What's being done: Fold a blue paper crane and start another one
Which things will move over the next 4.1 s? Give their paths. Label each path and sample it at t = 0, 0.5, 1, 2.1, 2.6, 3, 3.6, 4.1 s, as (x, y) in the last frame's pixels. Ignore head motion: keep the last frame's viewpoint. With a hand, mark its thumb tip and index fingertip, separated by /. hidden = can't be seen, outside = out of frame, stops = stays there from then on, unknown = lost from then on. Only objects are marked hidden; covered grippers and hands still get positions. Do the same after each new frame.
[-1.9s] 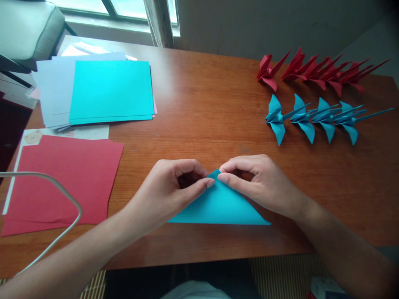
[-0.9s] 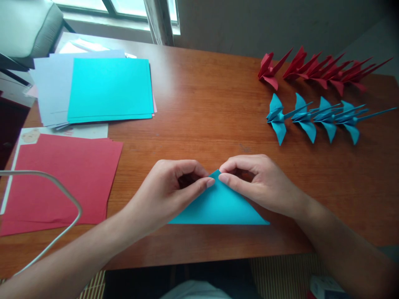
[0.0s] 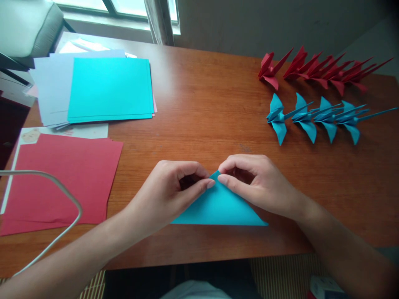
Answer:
blue origami paper sheet: (218, 204) (224, 197) (213, 184) stops
left hand: (215, 183)/(209, 192) (215, 191)/(216, 168) (227, 220)/(228, 182) (230, 224)/(230, 183) (228, 220)/(229, 184) (228, 218)/(229, 184) (228, 218)/(229, 182) (228, 221)/(224, 186)
right hand: (219, 179)/(220, 182) (222, 169)/(220, 174) (223, 157)/(221, 162) (222, 155)/(223, 163) (222, 155)/(223, 156) (225, 155)/(224, 156) (223, 161)/(217, 162) (220, 162)/(217, 162)

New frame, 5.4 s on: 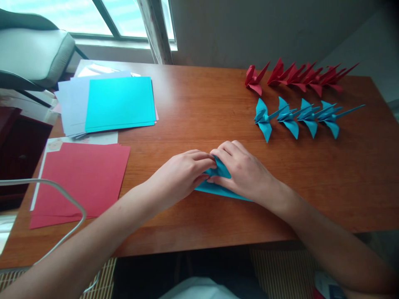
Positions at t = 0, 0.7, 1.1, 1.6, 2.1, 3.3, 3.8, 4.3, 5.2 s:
blue origami paper sheet: (216, 179) (216, 181) (217, 179) (217, 180) (216, 176) (211, 179) (211, 174) (218, 145) (215, 149)
left hand: (210, 174)/(217, 171) (204, 184)/(215, 176) (202, 182)/(213, 176) (207, 184)/(214, 178) (208, 190)/(216, 178) (210, 243)/(215, 199) (204, 230)/(213, 190) (203, 144)/(199, 141) (166, 112)/(219, 129)
right hand: (209, 177)/(212, 162) (214, 194)/(210, 156) (246, 193)/(232, 159) (232, 188)/(228, 186) (226, 191)/(223, 184) (220, 160)/(216, 156) (217, 156)/(215, 157) (226, 133)/(226, 134) (212, 146)/(211, 116)

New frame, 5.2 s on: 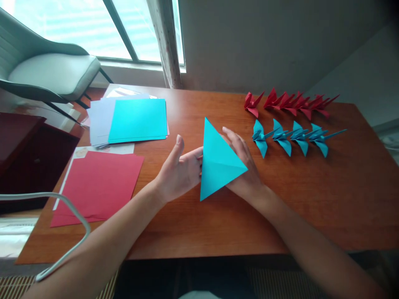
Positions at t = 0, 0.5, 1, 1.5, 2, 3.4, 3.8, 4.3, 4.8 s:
blue origami paper sheet: (218, 162) (223, 164) (209, 160) (201, 153) (196, 161) (206, 180) (195, 168) (172, 150) (203, 183)
left hand: (181, 132)/(222, 146) (225, 196)/(211, 136) (196, 150)/(200, 144) (187, 144)/(193, 139) (173, 128)/(193, 136) (211, 163)/(206, 162) (191, 142)/(187, 149) (156, 123)/(156, 128) (211, 162)/(203, 160)
right hand: (215, 159)/(216, 135) (231, 147)/(225, 134) (226, 147)/(236, 123) (218, 157)/(217, 144) (228, 159)/(212, 155) (213, 165)/(214, 169) (213, 163)/(215, 169) (225, 150)/(230, 160) (210, 170)/(212, 173)

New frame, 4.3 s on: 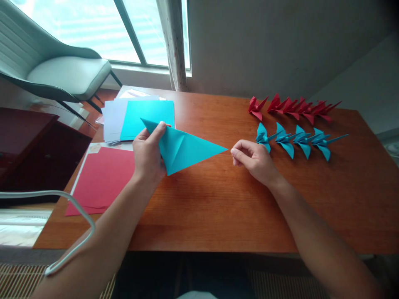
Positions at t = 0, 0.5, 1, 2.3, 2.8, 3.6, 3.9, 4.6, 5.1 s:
blue origami paper sheet: (181, 148) (209, 180) (211, 180) (220, 153) (220, 153) (214, 162) (199, 154) (214, 148) (215, 140)
left hand: (168, 122)/(167, 127) (217, 160)/(209, 159) (186, 131)/(185, 132) (207, 146)/(208, 158) (210, 152)/(209, 155) (211, 156)/(214, 153) (201, 145)/(198, 151) (203, 145)/(202, 147) (199, 141)/(197, 144)
right hand: (230, 150)/(235, 159) (216, 168)/(216, 171) (217, 167)/(218, 171) (228, 145)/(231, 157) (231, 144)/(234, 156) (224, 150)/(226, 163) (222, 171)/(218, 137) (232, 144)/(233, 150) (238, 141)/(253, 160)

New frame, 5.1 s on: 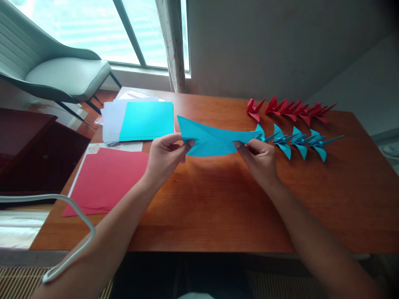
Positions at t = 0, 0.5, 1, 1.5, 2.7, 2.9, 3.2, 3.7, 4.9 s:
blue origami paper sheet: (213, 141) (219, 149) (216, 131) (208, 142) (215, 148) stops
left hand: (197, 142)/(196, 144) (200, 148)/(200, 143) (197, 146)/(196, 144) (198, 143)/(192, 133) (199, 140)/(193, 149) (200, 141)/(193, 149) (201, 141)/(192, 149) (198, 141)/(191, 148) (195, 138)/(191, 143)
right hand: (236, 142)/(251, 161) (238, 145)/(235, 138) (236, 147)/(234, 149) (225, 155)/(225, 151) (236, 140)/(236, 140) (235, 141)/(236, 138) (236, 141)/(238, 137) (238, 138)/(240, 136) (240, 138)/(242, 137)

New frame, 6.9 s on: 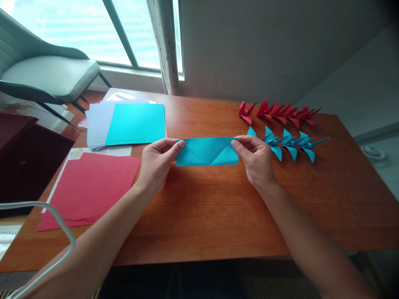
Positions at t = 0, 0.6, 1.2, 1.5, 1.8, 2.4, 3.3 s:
blue origami paper sheet: (208, 151) (208, 152) (208, 152) (208, 152) (204, 154) (204, 167) (207, 167)
left hand: (186, 143)/(183, 145) (186, 143)/(183, 145) (187, 143)/(183, 145) (185, 143)/(182, 144) (186, 145)/(182, 146) (182, 157)/(183, 159) (190, 162)/(196, 164)
right hand: (231, 142)/(234, 141) (231, 142)/(235, 140) (232, 142)/(235, 140) (232, 142)/(234, 141) (228, 146)/(230, 146) (224, 158)/(224, 162) (223, 158)/(219, 162)

